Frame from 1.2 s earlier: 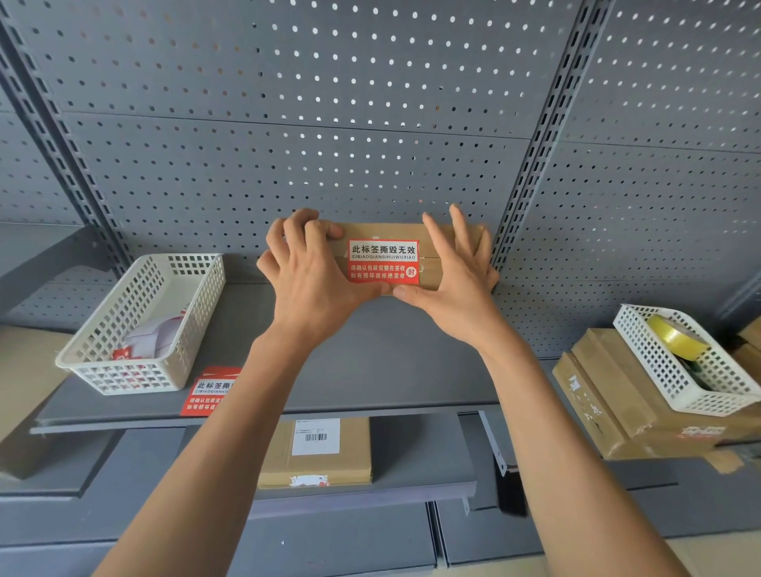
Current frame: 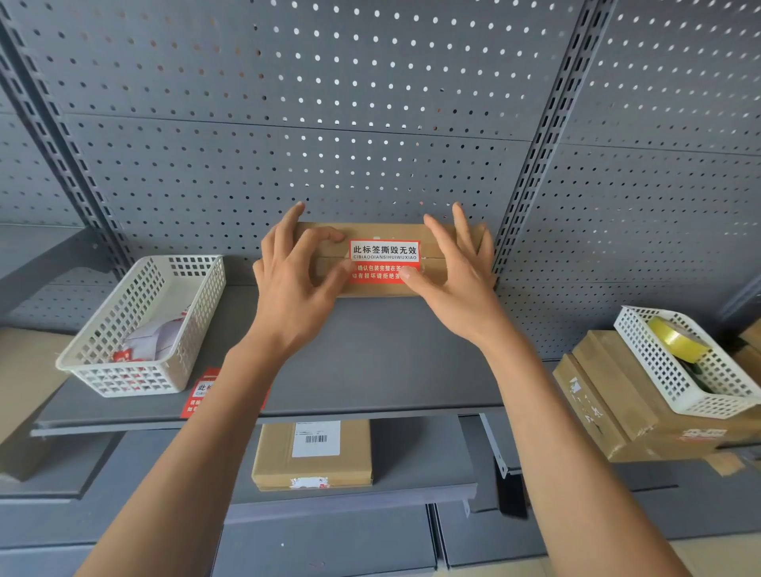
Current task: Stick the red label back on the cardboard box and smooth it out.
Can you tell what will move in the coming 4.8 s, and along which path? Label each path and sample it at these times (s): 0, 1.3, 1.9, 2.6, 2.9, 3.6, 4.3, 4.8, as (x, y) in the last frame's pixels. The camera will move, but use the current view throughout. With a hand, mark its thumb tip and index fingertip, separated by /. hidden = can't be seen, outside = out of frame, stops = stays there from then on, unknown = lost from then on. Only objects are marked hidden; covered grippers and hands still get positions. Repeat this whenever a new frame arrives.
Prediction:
left hand: (355, 262)/(346, 236) (377, 251)/(348, 235) (361, 248)/(344, 234) (384, 234)/(342, 239) (355, 226)/(342, 240) (356, 269)/(342, 231) (393, 287)/(330, 230) (364, 281)/(332, 228)
right hand: (402, 267)/(426, 215) (390, 247)/(428, 207) (409, 244)/(426, 211) (388, 234)/(419, 226) (418, 231)/(420, 222) (410, 270)/(424, 218) (386, 285)/(423, 215) (416, 281)/(424, 219)

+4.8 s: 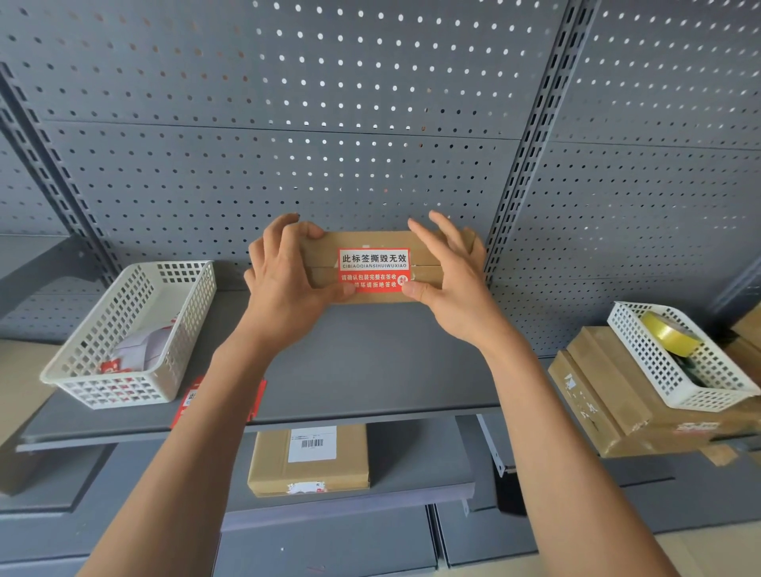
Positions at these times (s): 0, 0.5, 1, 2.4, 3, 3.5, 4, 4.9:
left hand: (354, 285)/(320, 232) (375, 260)/(317, 239) (356, 259)/(316, 236) (340, 243)/(315, 236) (351, 290)/(316, 235) (372, 292)/(314, 236) (345, 290)/(316, 234) (350, 286)/(317, 238)
right hand: (407, 284)/(413, 221) (375, 255)/(410, 225) (394, 251)/(409, 222) (405, 244)/(412, 221) (406, 289)/(416, 221) (375, 288)/(421, 211) (409, 285)/(418, 219) (405, 288)/(415, 225)

